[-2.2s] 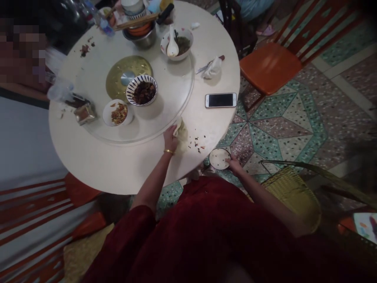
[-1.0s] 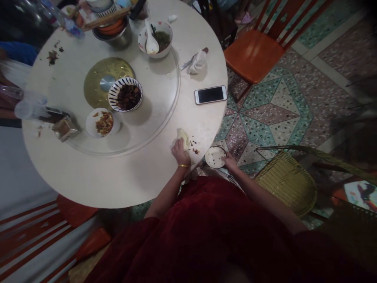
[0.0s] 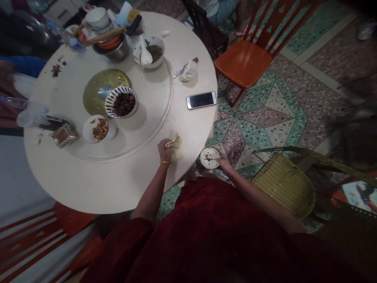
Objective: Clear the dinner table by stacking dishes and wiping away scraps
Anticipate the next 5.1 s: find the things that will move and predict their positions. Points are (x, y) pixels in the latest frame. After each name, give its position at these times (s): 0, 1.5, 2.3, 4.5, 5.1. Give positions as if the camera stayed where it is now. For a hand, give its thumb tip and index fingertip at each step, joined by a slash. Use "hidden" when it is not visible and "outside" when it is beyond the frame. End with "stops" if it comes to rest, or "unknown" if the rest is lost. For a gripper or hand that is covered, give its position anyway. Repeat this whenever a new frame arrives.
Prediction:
pale yellow cloth: (174, 145) (181, 147) (90, 176) (92, 121) (92, 121)
small dark-rimmed white plate: (210, 158) (233, 151) (163, 154) (161, 151) (161, 151)
white bowl of orange-brown food: (96, 129) (96, 129) (96, 129) hidden (78, 89)
striped bowl of dark food: (121, 103) (121, 103) (121, 103) (121, 103) (101, 114)
left hand: (172, 146)/(174, 142) (191, 141)/(191, 133) (113, 167)/(110, 159) unknown
right hand: (216, 159)/(216, 152) (236, 152)/(239, 144) (167, 149)/(171, 146) (164, 102)/(168, 106) (163, 111)/(163, 115)

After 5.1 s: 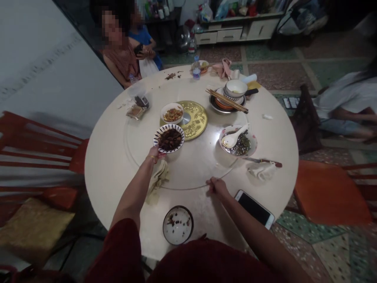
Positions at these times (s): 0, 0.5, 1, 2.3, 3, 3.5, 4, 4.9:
pale yellow cloth: (158, 179) (164, 174) (196, 129) (199, 181) (203, 200) (154, 226) (130, 211) (112, 180)
striped bowl of dark food: (169, 139) (161, 133) stops
left hand: (160, 144)/(163, 145) (161, 177)/(157, 167) (192, 124)/(189, 119) (188, 163)/(193, 155) (189, 185)/(200, 182) (161, 192)/(163, 182) (153, 177)/(155, 167) (138, 166)/(137, 158)
right hand: (211, 177)/(209, 181) (229, 174)/(230, 173) (223, 172)/(224, 173) (217, 177)/(218, 179) (217, 174)/(219, 176) (200, 190)/(198, 190) (186, 215)/(184, 213) unknown

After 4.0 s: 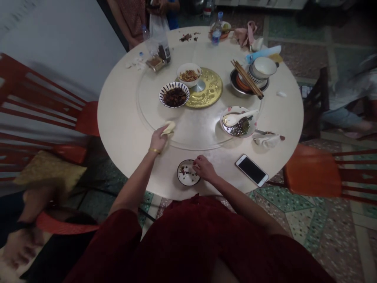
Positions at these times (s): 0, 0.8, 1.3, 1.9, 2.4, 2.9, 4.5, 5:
pale yellow cloth: (168, 130) (151, 121) (159, 142) (150, 162) (151, 160) (155, 157) (171, 133) (164, 132)
floral soup bowl with spoon: (238, 123) (238, 123) (238, 123) (238, 123) (238, 123) (238, 123) (238, 123) (210, 133)
left hand: (167, 134)/(169, 126) (151, 124)/(150, 118) (159, 145)/(161, 137) (147, 161)/(146, 154) (149, 158)/(147, 152) (154, 156)/(152, 149) (174, 136)/(176, 131) (165, 136)/(166, 129)

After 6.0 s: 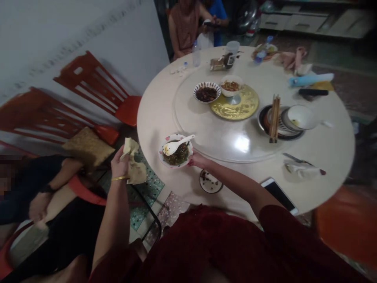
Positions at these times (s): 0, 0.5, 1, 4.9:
pale yellow cloth: (133, 161) (151, 137) (221, 105) (226, 144)
floral soup bowl with spoon: (177, 151) (169, 153) (171, 150) (171, 150)
stack of bowls with chopsticks: (284, 122) (284, 122) (284, 122) (249, 186)
left hand: (129, 154)/(125, 146) (149, 133)/(146, 122) (223, 111)/(221, 105) (230, 179)/(226, 181)
right hand: (186, 160)/(185, 155) (180, 156)/(181, 152) (267, 161)/(266, 160) unknown

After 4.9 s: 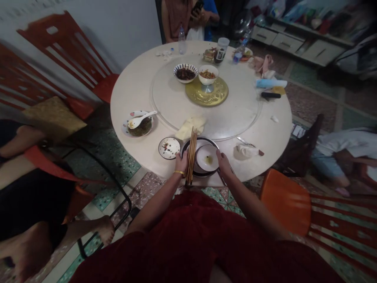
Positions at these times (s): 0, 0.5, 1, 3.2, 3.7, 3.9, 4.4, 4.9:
pale yellow cloth: (191, 127) (191, 127) (191, 127) (234, 105) (274, 114) (239, 117) (177, 123) (194, 129)
small knife with red-brown handle: (250, 146) (250, 146) (248, 143) (301, 109) (288, 120) (277, 118) (263, 106) (263, 104)
left hand: (186, 151)/(184, 154) (176, 155)/(176, 156) (253, 151)/(246, 145) (243, 99)/(237, 105) (280, 110)/(271, 114) (241, 112)/(238, 115) (192, 113)/(180, 114) (203, 121)/(197, 123)

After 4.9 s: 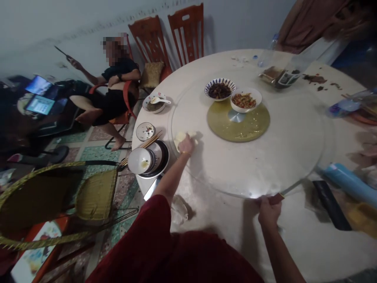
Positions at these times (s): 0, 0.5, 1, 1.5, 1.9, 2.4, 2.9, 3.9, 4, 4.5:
pale yellow cloth: (183, 139) (181, 136) (212, 139) (214, 125) (246, 147) (209, 119) (238, 124) (201, 151) (210, 165) (183, 153)
small knife with red-brown handle: (282, 195) (287, 191) (282, 193) (276, 191) (275, 193) (271, 193) (283, 193) (266, 190) (272, 192) (267, 191)
left hand: (191, 140)/(189, 137) (187, 135)/(183, 132) (224, 143)/(222, 137) (216, 131)/(212, 126) (252, 155)/(254, 150) (209, 125)/(209, 123) (249, 130)/(248, 126) (208, 159)/(208, 152) (217, 177)/(217, 169) (185, 157)/(184, 152)
right hand: (262, 195)/(270, 198) (266, 192)/(273, 196) (261, 194)/(267, 197) (256, 192)/(260, 196) (254, 192)/(259, 196) (256, 194)/(257, 196) (263, 192)/(264, 196) (247, 193)/(253, 196) (251, 194)/(257, 197) (249, 191)/(256, 195)

